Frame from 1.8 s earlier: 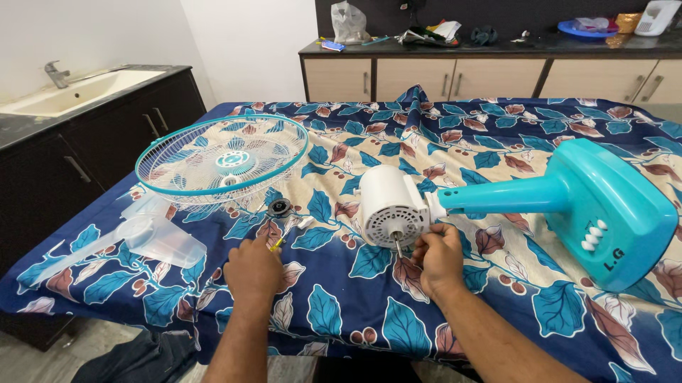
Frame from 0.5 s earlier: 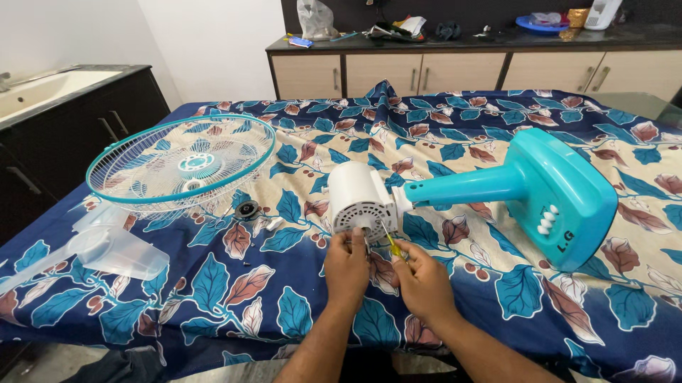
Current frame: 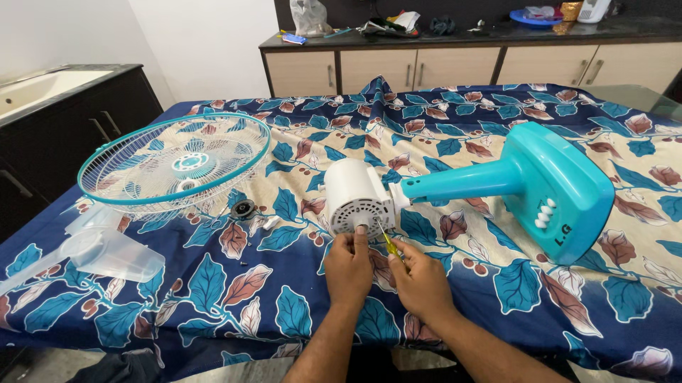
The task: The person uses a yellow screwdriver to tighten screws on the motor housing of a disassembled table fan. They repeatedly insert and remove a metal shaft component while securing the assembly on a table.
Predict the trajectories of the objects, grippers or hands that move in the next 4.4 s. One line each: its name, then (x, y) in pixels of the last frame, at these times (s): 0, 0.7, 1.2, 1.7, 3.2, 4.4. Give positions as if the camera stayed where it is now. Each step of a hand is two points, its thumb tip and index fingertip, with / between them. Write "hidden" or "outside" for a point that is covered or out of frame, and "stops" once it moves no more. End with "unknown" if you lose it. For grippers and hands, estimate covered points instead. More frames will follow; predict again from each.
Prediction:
yellow screwdriver: (390, 246) (389, 247) (389, 257) (387, 253) (386, 260) (383, 255)
left hand: (362, 227)/(361, 243) (368, 235)/(365, 242) (366, 235)/(365, 242) (366, 236)/(365, 244) (399, 289)/(385, 253) (392, 278)/(375, 244)
right hand: (391, 257)/(393, 238) (392, 253)/(396, 252) (394, 249)/(387, 253) (391, 242)/(380, 253) (382, 242)/(371, 253) (390, 236)/(374, 249)

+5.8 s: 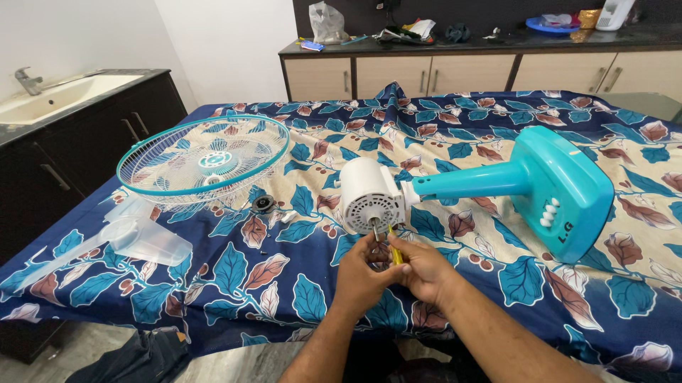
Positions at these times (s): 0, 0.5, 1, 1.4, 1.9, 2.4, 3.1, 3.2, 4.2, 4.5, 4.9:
yellow screwdriver: (395, 250) (395, 252) (396, 252) (394, 250) (393, 252) (395, 251) (397, 251) (398, 252) (401, 245) (404, 243) (371, 257)
left hand: (407, 269)/(388, 237) (406, 270)/(386, 235) (406, 270)/(387, 234) (403, 272)/(387, 236) (406, 275)/(385, 235) (403, 278)/(386, 232) (396, 264)/(388, 236) (369, 231)/(384, 241) (379, 231)/(388, 247) (378, 231)/(390, 247) (358, 235)/(364, 235)
right hand: (395, 233)/(384, 243) (395, 234)/(384, 245) (396, 235)/(383, 247) (400, 236)/(385, 247) (399, 242)/(385, 246) (399, 244)/(388, 246) (393, 242)/(391, 249) (393, 245)/(392, 253) (394, 237)/(397, 244) (404, 231)/(391, 236) (367, 248)/(362, 254)

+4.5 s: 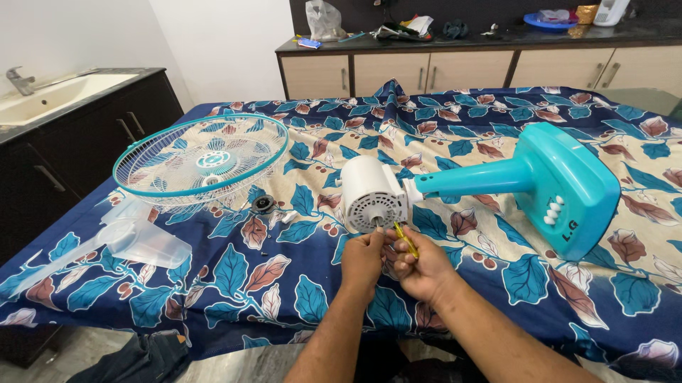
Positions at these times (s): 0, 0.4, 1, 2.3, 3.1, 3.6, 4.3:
yellow screwdriver: (406, 239) (373, 254) (299, 246) hidden (293, 233) (303, 241) (303, 241)
left hand: (381, 228)/(393, 244) (361, 232)/(366, 232) (256, 251)/(250, 241) (248, 249)/(246, 250) (254, 253)/(252, 250) (260, 250)/(260, 246) (290, 252)/(290, 247)
right hand: (407, 227)/(393, 232) (370, 245)/(364, 251) (290, 251)/(298, 242) (259, 242)/(255, 242) (295, 257)/(298, 251) (402, 222)/(406, 222) (398, 229)/(402, 229)

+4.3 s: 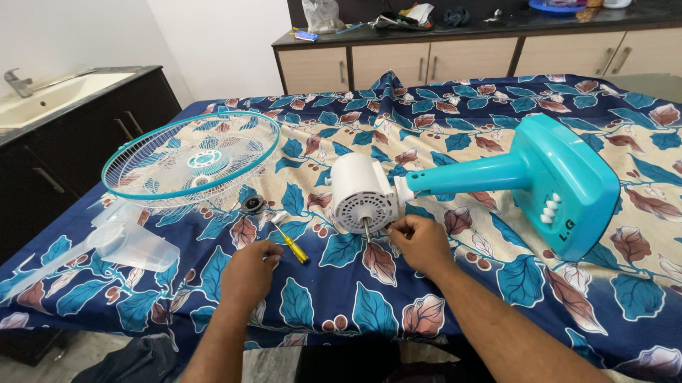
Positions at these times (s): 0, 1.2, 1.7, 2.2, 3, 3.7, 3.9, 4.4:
left hand: (278, 256)/(279, 252) (369, 230)/(369, 204) (365, 228)/(372, 206) (365, 231)/(370, 210) (354, 221)/(359, 199) (361, 224)/(360, 198) stops
right hand: (390, 231)/(394, 231) (389, 235)/(388, 228) (377, 215)/(373, 211) (378, 213)/(376, 213) (378, 209)/(382, 207) (364, 204)/(370, 201) stops

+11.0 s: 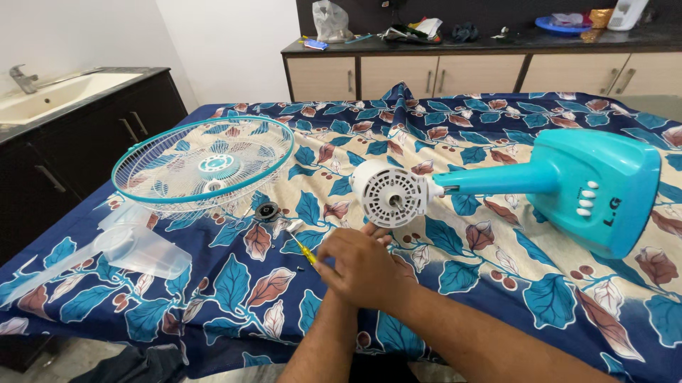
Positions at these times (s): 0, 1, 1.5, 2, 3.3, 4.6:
yellow screwdriver: (307, 253) (307, 254) (395, 253) (405, 246) (406, 247) (408, 254)
left hand: (375, 240)/(382, 219) (385, 243)/(390, 222) (387, 234)/(390, 225) stops
right hand: (322, 270)/(326, 258) (346, 245)/(351, 236) (399, 272)/(398, 264) (405, 264)/(401, 259) (420, 241)/(408, 233) (408, 235)/(401, 246)

